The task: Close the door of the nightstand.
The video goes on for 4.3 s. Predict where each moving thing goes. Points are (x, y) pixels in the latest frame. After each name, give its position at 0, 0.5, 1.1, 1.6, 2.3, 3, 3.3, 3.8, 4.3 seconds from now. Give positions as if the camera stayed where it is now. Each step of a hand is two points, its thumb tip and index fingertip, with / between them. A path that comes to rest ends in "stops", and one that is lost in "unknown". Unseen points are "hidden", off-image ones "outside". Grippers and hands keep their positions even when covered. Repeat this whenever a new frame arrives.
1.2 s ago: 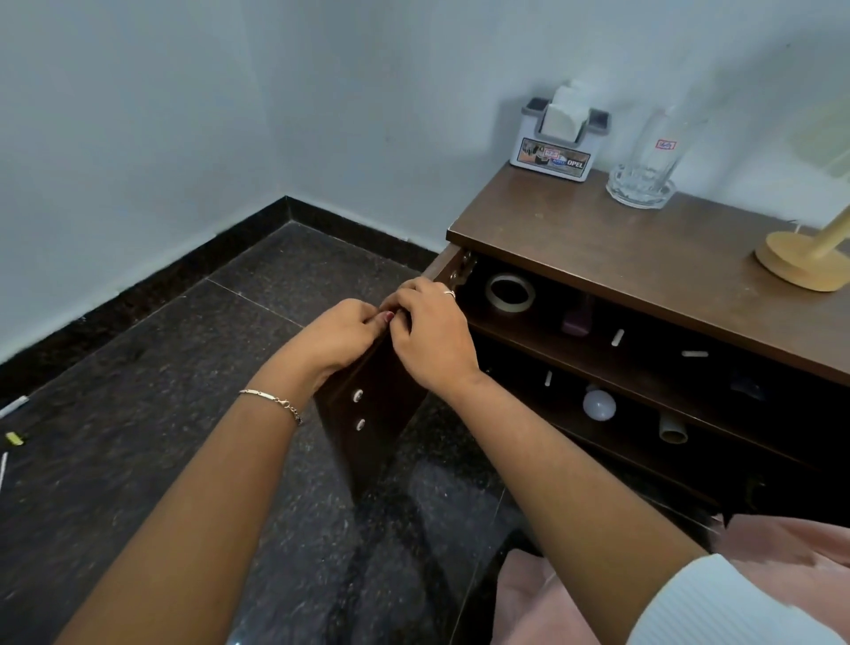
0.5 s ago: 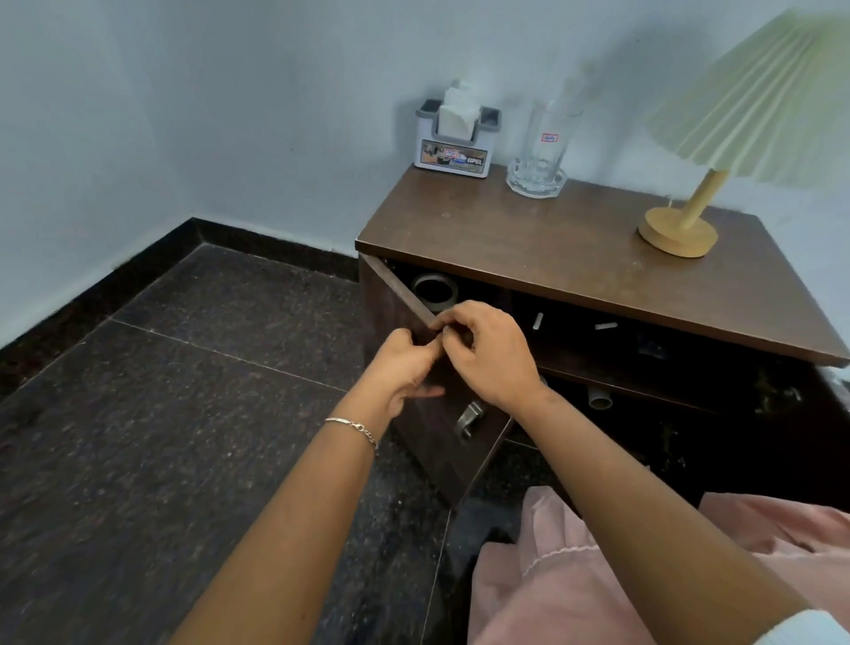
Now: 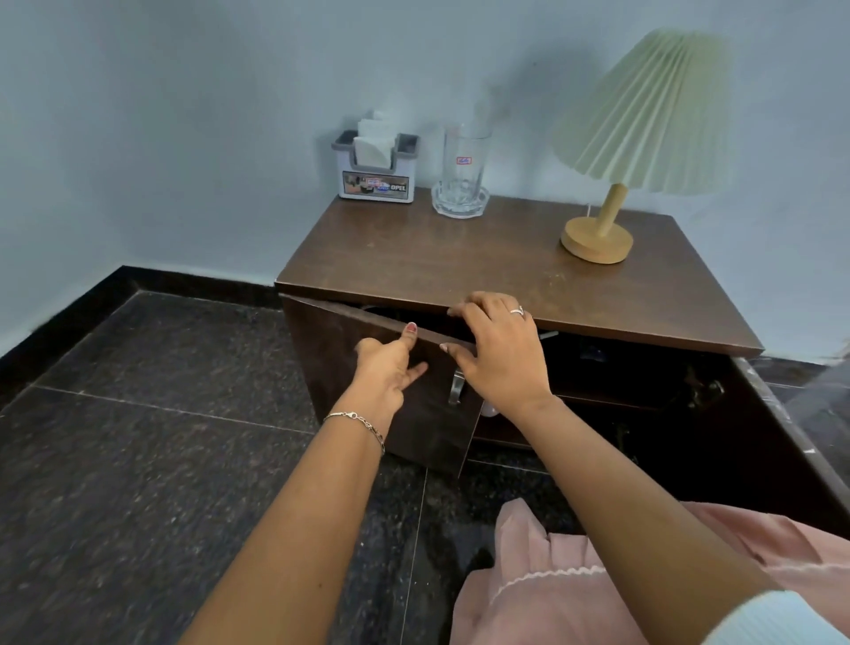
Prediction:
dark wooden cabinet door with metal handle: (381, 386) (381, 368) stops
dark wooden cabinet door with metal handle: (777, 450) (777, 450) (777, 450) (777, 450) (832, 462) (702, 427) (638, 370) (612, 341) (625, 351)
left hand: (414, 327)/(385, 340) (431, 330)/(407, 325) (449, 325)/(406, 295) (670, 355)/(665, 337) (786, 453)/(737, 391) (631, 496)/(626, 524) (557, 415)/(565, 404) (568, 356)/(522, 346) (545, 331)/(507, 329)
right hand: (449, 346)/(456, 313) (478, 338)/(466, 294) (486, 329)/(475, 296) (696, 353)/(692, 347) (791, 419)/(764, 440) (712, 422)/(694, 436) (653, 388)/(643, 395) (610, 360)/(632, 374) (562, 363)/(574, 361)

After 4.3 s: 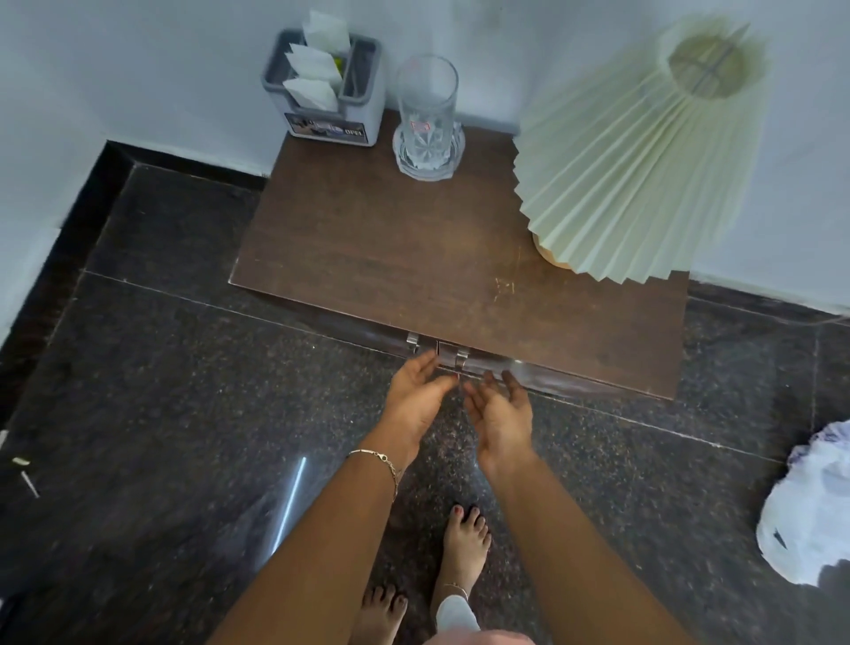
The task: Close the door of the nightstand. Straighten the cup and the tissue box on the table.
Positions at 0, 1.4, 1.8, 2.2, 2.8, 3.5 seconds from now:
clear glass cup with glass coaster: (428, 120) (430, 120) (451, 127) (463, 124) stops
grey plastic tissue box: (325, 89) (325, 89) (325, 89) (325, 89) (332, 91) (346, 112)
left hand: (456, 379)/(436, 352) (409, 156)/(408, 133) (423, 170)/(424, 140) (410, 169)/(413, 154) (258, 80)/(258, 77) (293, 106)/(289, 90)
right hand: (477, 390)/(500, 373) (445, 160)/(465, 151) (470, 162)/(487, 152) (458, 179)/(477, 191) (356, 78)/(380, 84) (369, 116)/(390, 101)

